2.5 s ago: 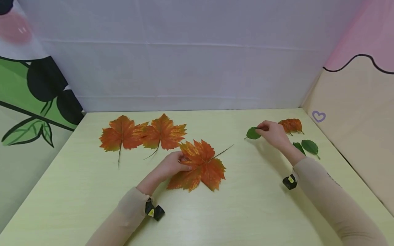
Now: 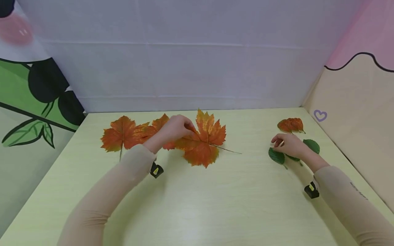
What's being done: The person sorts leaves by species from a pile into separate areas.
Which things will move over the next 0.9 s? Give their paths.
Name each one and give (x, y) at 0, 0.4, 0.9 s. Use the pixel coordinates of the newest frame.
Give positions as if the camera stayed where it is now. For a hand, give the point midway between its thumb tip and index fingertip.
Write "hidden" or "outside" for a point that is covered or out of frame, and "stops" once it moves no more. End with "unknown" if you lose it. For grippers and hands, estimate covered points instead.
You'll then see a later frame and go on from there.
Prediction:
large orange maple leaf: (202, 141) (207, 131) (207, 127)
left hand: (190, 134) (194, 119) (195, 112)

